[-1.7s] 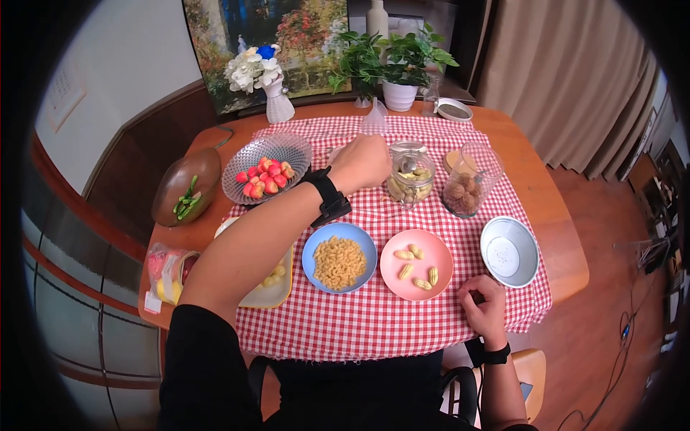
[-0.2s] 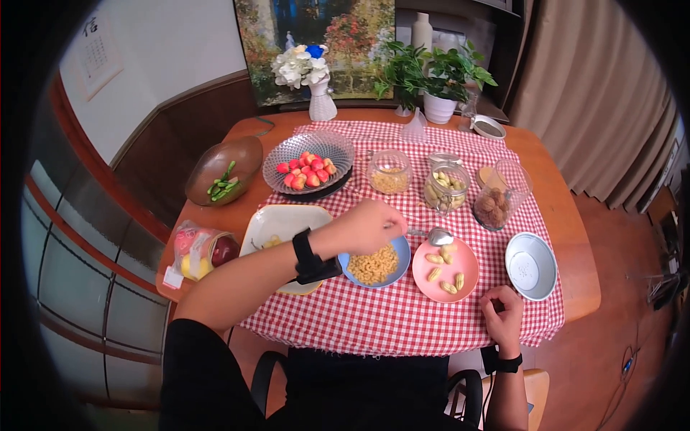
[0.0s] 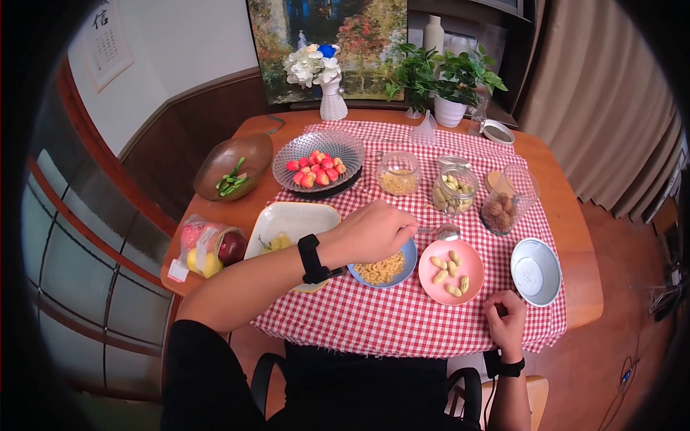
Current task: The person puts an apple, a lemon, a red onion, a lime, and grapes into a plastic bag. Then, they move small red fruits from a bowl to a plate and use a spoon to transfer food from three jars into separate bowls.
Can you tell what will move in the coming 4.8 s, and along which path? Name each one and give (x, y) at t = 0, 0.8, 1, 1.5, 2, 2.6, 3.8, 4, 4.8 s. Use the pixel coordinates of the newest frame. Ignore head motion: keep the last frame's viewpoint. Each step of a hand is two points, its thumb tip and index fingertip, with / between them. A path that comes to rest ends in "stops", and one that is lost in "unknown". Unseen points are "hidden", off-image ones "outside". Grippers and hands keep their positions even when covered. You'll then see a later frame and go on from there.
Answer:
metal spoon: (438, 232) (447, 182) (448, 188) (448, 191) (448, 176) (439, 237) (449, 179) stops
peanut in shell: hidden hidden hidden hidden (461, 174) (453, 256) stops
left hand: (411, 232)/(408, 231) (435, 176)/(430, 184) (431, 178)/(432, 185) (434, 182)/(429, 188) (426, 172)/(426, 175) (417, 230)/(413, 231) (436, 173)/(430, 174) (433, 169)/(427, 170) (434, 177)/(433, 183)

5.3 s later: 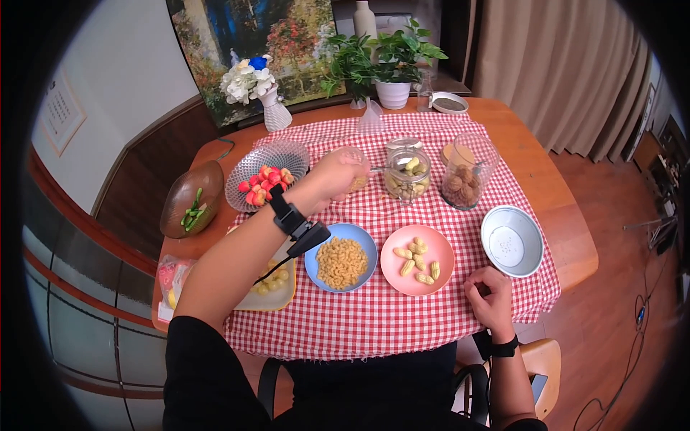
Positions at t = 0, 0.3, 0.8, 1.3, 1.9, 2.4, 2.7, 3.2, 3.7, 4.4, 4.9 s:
metal spoon: (391, 170) (394, 212) (394, 175) (400, 168) (396, 163) (386, 156) (395, 160) (393, 164) (391, 163) (398, 169) (391, 167)
peanut in shell: (412, 164) (420, 211) (428, 240) stops
left hand: (368, 167)/(370, 173) (365, 213)/(368, 221) (370, 180)/(367, 182) (388, 162)/(381, 165) (375, 161)/(378, 167) (367, 158)/(363, 162) (381, 154)/(371, 153) (376, 157)/(369, 163) (371, 159)/(372, 166) (379, 165)/(380, 172) (366, 163)/(368, 169)

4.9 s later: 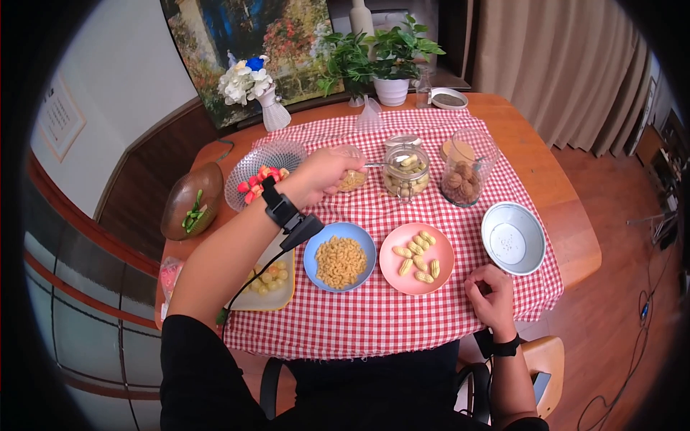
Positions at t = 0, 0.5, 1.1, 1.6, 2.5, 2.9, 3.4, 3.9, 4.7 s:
metal spoon: (388, 165) (388, 226) (389, 160) (393, 170) (388, 161) (388, 207) (394, 170) (396, 165) (391, 162)
peanut in shell: (410, 161) (413, 276) stops
peanut in shell: hidden hidden hidden hidden (411, 160) (414, 209) hidden hidden hidden
left hand: (363, 161)/(365, 168) (363, 224)/(358, 224) (373, 153)/(364, 159) (380, 164)/(375, 170) (363, 159)/(367, 165) (361, 200)/(360, 212) (374, 169)/(368, 173) (383, 160)/(371, 165) (367, 159)/(371, 162)

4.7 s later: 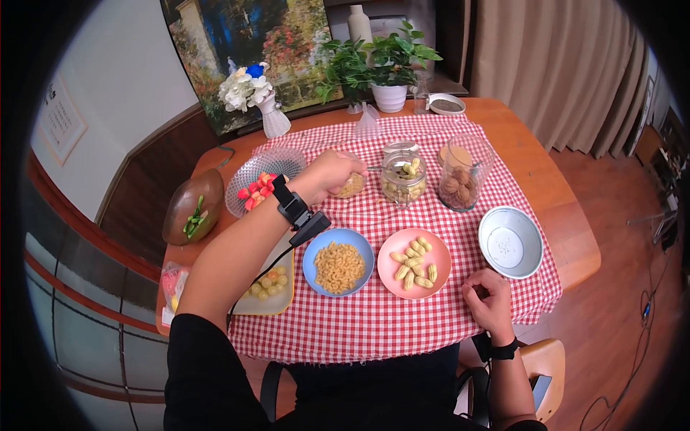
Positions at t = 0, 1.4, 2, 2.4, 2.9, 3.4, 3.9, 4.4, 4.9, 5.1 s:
metal spoon: (388, 168) (394, 173) (385, 167) (380, 174) (383, 230) (392, 165) (393, 168) (395, 171) (387, 167) (385, 188)
peanut in shell: hidden hidden (404, 164) (404, 168) (405, 235) hidden hidden hidden hidden hidden
peanut in shell: hidden hidden hidden hidden hidden hidden hidden hidden (411, 162) (415, 184)
left hand: (365, 165)/(368, 169) (376, 169)/(378, 175) (364, 164)/(366, 166) (349, 175)/(353, 185) (358, 225)/(355, 230) (373, 164)/(366, 166) (375, 165)/(371, 174) (378, 166)/(379, 175) (361, 167)/(365, 175) (358, 187)/(361, 198)

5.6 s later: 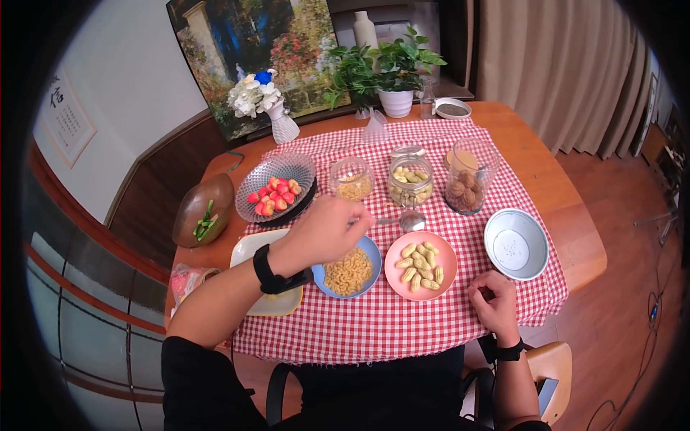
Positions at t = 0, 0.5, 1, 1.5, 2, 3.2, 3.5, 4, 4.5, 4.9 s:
metal spoon: (399, 221) (400, 166) (397, 172) (396, 168) (390, 166) (397, 166) (399, 176) (396, 172) (388, 189) (389, 243)
spoonful of peanuts: hidden hidden hidden hidden hidden hidden hidden (419, 170) (417, 186) (414, 251)
left hand: (369, 224)/(366, 223) (386, 159)/(379, 160) (383, 166)/(376, 172) (376, 163)/(376, 172) (364, 162)/(367, 173) (380, 163)/(372, 168) (387, 171)/(380, 179) (373, 169)/(376, 172) (359, 184)/(362, 195) (364, 237)/(361, 239)

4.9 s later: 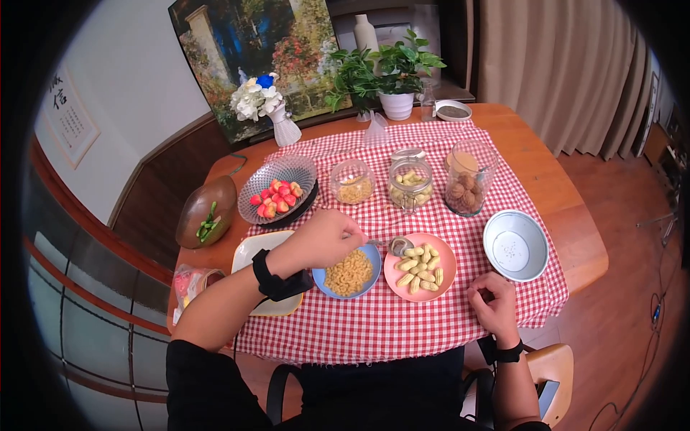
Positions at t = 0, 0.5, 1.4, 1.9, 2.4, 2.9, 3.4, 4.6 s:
metal spoon: (388, 245) (396, 167) (398, 175) (390, 174) (395, 236) (393, 169) (397, 178) (401, 177)
spoonful of peanuts: hidden hidden (419, 175) (413, 172) (421, 247) (428, 252) hidden hidden
left hand: (363, 239)/(360, 241) (376, 165)/(368, 165) (378, 170)/(380, 179) (365, 171)/(368, 179) (367, 228)/(366, 234) (375, 170)/(371, 173) (386, 175)/(378, 181) (385, 176)/(377, 178)

